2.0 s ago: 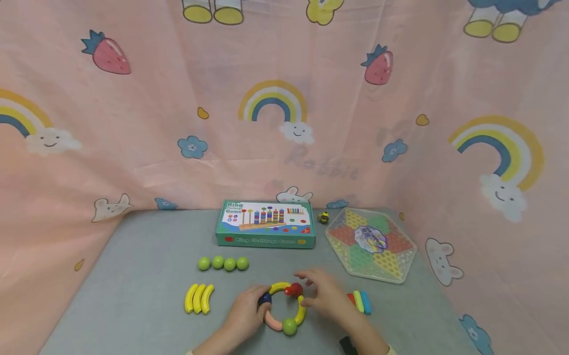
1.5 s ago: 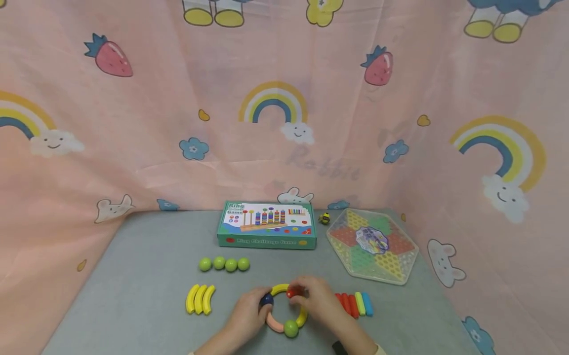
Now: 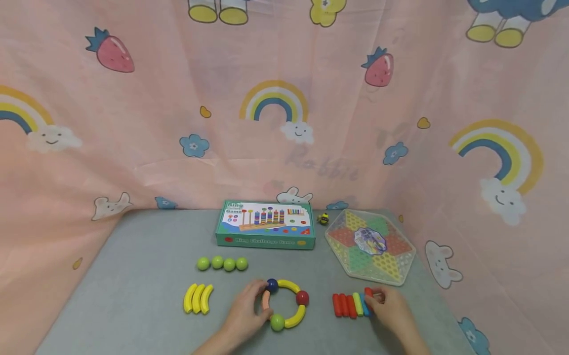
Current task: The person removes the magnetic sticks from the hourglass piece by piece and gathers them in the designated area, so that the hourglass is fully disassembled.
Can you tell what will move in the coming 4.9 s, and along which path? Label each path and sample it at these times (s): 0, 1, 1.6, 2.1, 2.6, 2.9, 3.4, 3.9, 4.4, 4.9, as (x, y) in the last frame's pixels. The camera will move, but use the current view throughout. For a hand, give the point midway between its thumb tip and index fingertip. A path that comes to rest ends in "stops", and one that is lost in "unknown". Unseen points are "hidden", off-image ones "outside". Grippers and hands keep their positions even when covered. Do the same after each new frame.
pink curved magnetic stick: (266, 302) (266, 303) (264, 303) (264, 305) (251, 302) (232, 295) (218, 300) stops
left hand: (279, 294) (280, 302) (278, 301) (281, 306) (268, 299) (249, 292) (235, 300) (239, 295) (272, 283) (291, 287)
right hand: (374, 293) (342, 290) (308, 293) stops

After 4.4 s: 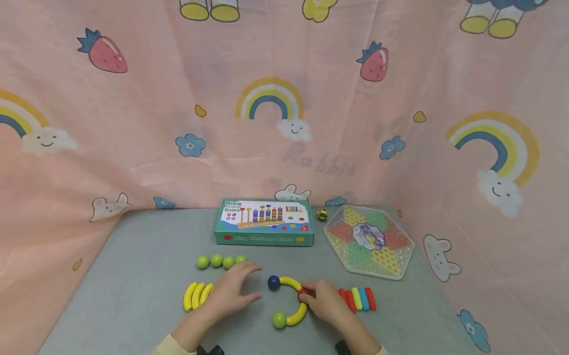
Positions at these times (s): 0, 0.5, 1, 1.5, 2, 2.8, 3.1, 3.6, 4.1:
dark blue magnetic ball: (274, 283) (274, 284) (270, 282) (256, 257) stops
yellow curved magnetic stick: (291, 282) (291, 282) (288, 284) (288, 284) (289, 284) (281, 292) (280, 300) (275, 303) (256, 299)
yellow curved magnetic stick: (298, 315) (298, 315) (298, 315) (298, 315) (298, 315) (303, 313) (310, 314) stops
green magnetic ball: (279, 319) (279, 319) (279, 319) (279, 319) (279, 319) (293, 330) (305, 331) stops
left hand: (271, 280) (290, 284) (286, 279) (272, 255) (268, 257) (293, 295) (296, 301) (291, 307) (273, 299)

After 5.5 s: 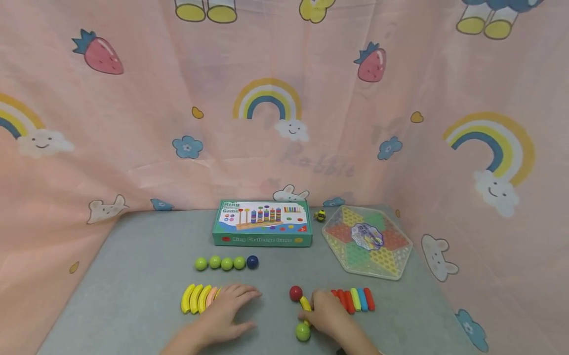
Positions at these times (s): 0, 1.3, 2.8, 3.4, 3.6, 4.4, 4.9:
red magnetic ball: (296, 293) (271, 294) (264, 263) stops
yellow curved magnetic stick: (307, 307) (294, 300) (294, 301) (283, 309) (282, 308) (282, 314) (253, 295)
green magnetic ball: (303, 331) (308, 317) (308, 320) (303, 304) (301, 303) (309, 292) (309, 293)
left hand: (268, 307) (288, 294) (285, 269) (294, 312) (293, 311) (297, 316) (269, 292)
right hand: (313, 312) (301, 302) (308, 309) (304, 305) (303, 304) (310, 293) (310, 293)

